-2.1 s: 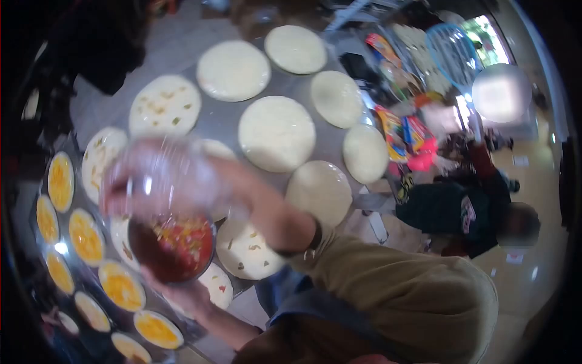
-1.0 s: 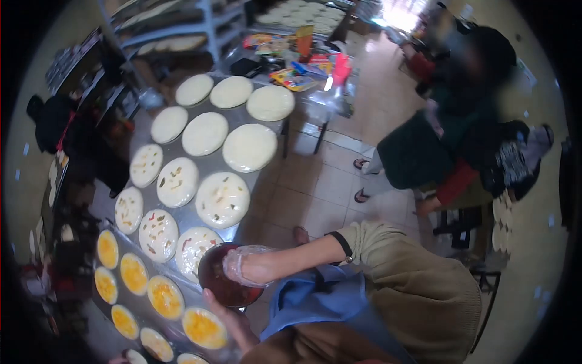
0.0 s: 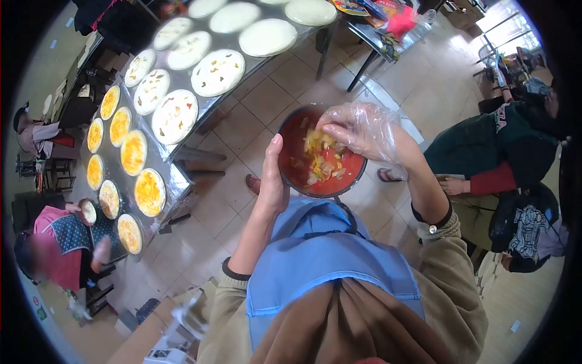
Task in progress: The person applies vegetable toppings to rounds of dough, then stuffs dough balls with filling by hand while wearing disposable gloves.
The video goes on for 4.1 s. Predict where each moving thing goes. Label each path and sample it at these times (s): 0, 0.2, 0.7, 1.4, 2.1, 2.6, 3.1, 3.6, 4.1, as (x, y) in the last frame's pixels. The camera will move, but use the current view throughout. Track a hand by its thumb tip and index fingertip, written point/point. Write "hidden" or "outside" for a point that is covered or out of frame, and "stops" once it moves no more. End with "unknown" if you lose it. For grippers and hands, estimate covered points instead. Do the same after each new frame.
red bowl with black rim holding chopped vegetables: (322, 151) (324, 157) (293, 147) (221, 67) (250, 32) (248, 37) (233, 53) (237, 52) (237, 49)
left hand: (274, 136)/(291, 130) (277, 145)/(294, 136) (250, 140)/(265, 132) (192, 63)/(209, 66) (225, 29)/(233, 39) (223, 39)/(232, 47) (207, 58)/(217, 63) (210, 58)/(219, 63) (210, 55)/(219, 59)
right hand: (326, 132)/(325, 127) (337, 140)/(333, 133) (306, 133)/(300, 125) (222, 57)/(224, 56) (241, 15)/(247, 22) (246, 10)/(250, 17) (256, 30)/(260, 33) (264, 20)/(264, 21) (273, 33)/(271, 32)

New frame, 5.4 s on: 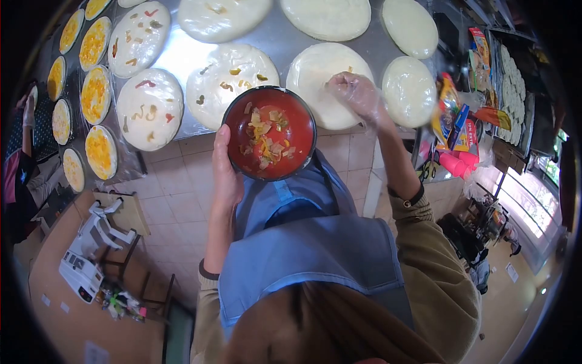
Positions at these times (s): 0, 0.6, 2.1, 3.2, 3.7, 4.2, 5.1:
red bowl with black rim holding chopped vegetables: hidden (296, 131) (271, 145) (291, 147) (289, 144) (277, 137) (169, 121)
right hand: (331, 85)/(332, 87) (322, 109)/(322, 102) (353, 71)/(356, 67) (291, 151)/(272, 134) (293, 149)/(277, 137) (298, 115)/(299, 108) (210, 20)/(212, 15)

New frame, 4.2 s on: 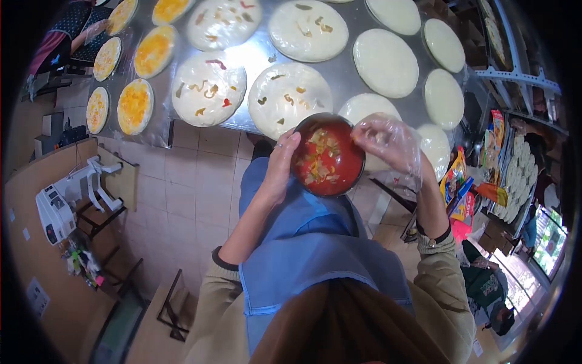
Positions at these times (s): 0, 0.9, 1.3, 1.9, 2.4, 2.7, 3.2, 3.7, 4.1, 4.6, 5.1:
red bowl with black rim holding chopped vegetables: (327, 155) (240, 103) (234, 100) (227, 95) (294, 120) (319, 120) (359, 120) (377, 125) (388, 122) (390, 119) (389, 112)
yellow pepper strip: hidden hidden hidden hidden (402, 68) (393, 61) stops
left hand: (292, 133)/(303, 127) (197, 93)/(219, 94) unknown
right hand: (358, 141)/(359, 136) (303, 38)/(303, 35) (272, 58)/(272, 57) (296, 39)/(305, 42) (404, 68)/(405, 68) (403, 64)/(404, 60) (390, 108)/(386, 98) (385, 111)/(379, 99) (399, 131)/(395, 124) (394, 135)/(387, 123) (400, 123)/(398, 113)

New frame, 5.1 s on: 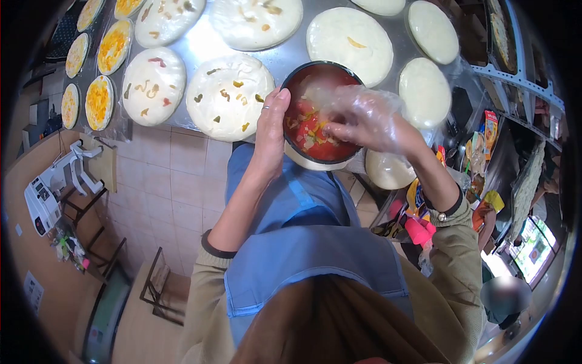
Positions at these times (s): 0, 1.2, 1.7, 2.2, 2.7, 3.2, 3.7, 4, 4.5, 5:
red bowl with black rim holding chopped vegetables: (324, 113) (321, 90) (292, 111) (206, 127) (209, 110) (295, 141) (394, 192) (406, 209) (402, 200) (397, 202)
left hand: (282, 92)/(291, 86) (278, 70)/(287, 71) (246, 95)/(261, 92) (161, 121)/(189, 113) (162, 89)/(194, 81) (260, 104)/(274, 90) (391, 167)/(387, 153) (408, 186)/(405, 175) (398, 181)/(393, 165) (393, 182)/(388, 167)
right hand: (333, 129)/(333, 116) (336, 66)/(331, 79) (297, 14)/(289, 26) (223, 6)/(237, 1) (223, 94)/(228, 90) (286, 170)/(286, 160) (402, 211)/(403, 201) (392, 226)/(393, 216) (406, 227)/(406, 216) (386, 235)/(384, 225)

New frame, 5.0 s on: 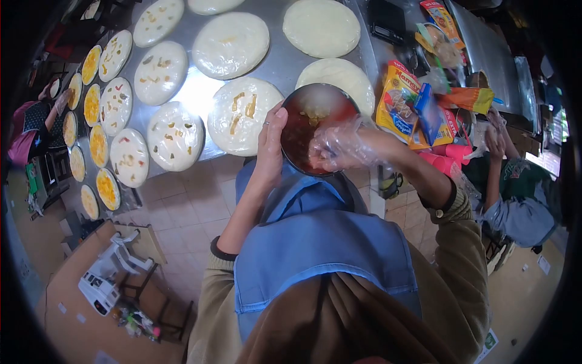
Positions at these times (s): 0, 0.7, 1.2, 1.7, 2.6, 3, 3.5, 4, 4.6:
red bowl with black rim holding chopped vegetables: (320, 129) (306, 133) (299, 139) (287, 146) (252, 160) (224, 181) (195, 197) (179, 206) (174, 219)
green pepper piece: hidden hidden hidden hidden (239, 139) (221, 104) (216, 115) stops
left hand: (279, 112)/(290, 106) (259, 119)/(275, 109) (258, 124)/(272, 114) (247, 134)/(262, 121) (215, 164)/(229, 151) (193, 188)/(205, 176) (168, 200)/(179, 188) (149, 209)/(165, 193) (147, 217)/(158, 194)
right hand: (325, 169)/(321, 161) (317, 154)/(311, 147) (306, 175)/(306, 166) (296, 155)/(299, 150) (235, 130)/(238, 133) (219, 108)/(223, 104) (216, 141)/(220, 134) (235, 144)/(236, 134) (186, 238)/(185, 231)

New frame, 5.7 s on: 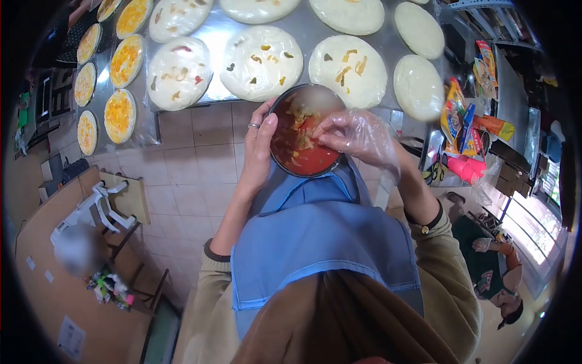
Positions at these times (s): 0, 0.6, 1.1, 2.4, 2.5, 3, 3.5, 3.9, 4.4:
red bowl with black rim holding chopped vegetables: (308, 131) (288, 134) (246, 152) (257, 147) (257, 145) (250, 137) (239, 148) (238, 137) (254, 134)
red pepper strip: (315, 137) (312, 112) (270, 83) (250, 88) (250, 88) (250, 88) (250, 88) (250, 88) hidden
orange-red pepper strip: hidden hidden hidden hidden (256, 141) (266, 74) (265, 34) (249, 38) (249, 38)
left hand: (271, 114)/(278, 99) (249, 122)/(258, 110) (210, 156)/(222, 144) (218, 143)/(228, 128) (217, 142)/(227, 127) (212, 135)/(222, 124) (201, 154)/(213, 143) (197, 141)/(213, 127) (213, 131)/(225, 114)
right hand: (323, 141)/(321, 138) (321, 114)/(318, 114) (270, 83)/(269, 81) (264, 142)/(263, 136) (263, 140)/(266, 135) (267, 74)/(273, 73) (270, 33)/(273, 29) (272, 46)/(276, 40) (272, 143)/(264, 135)

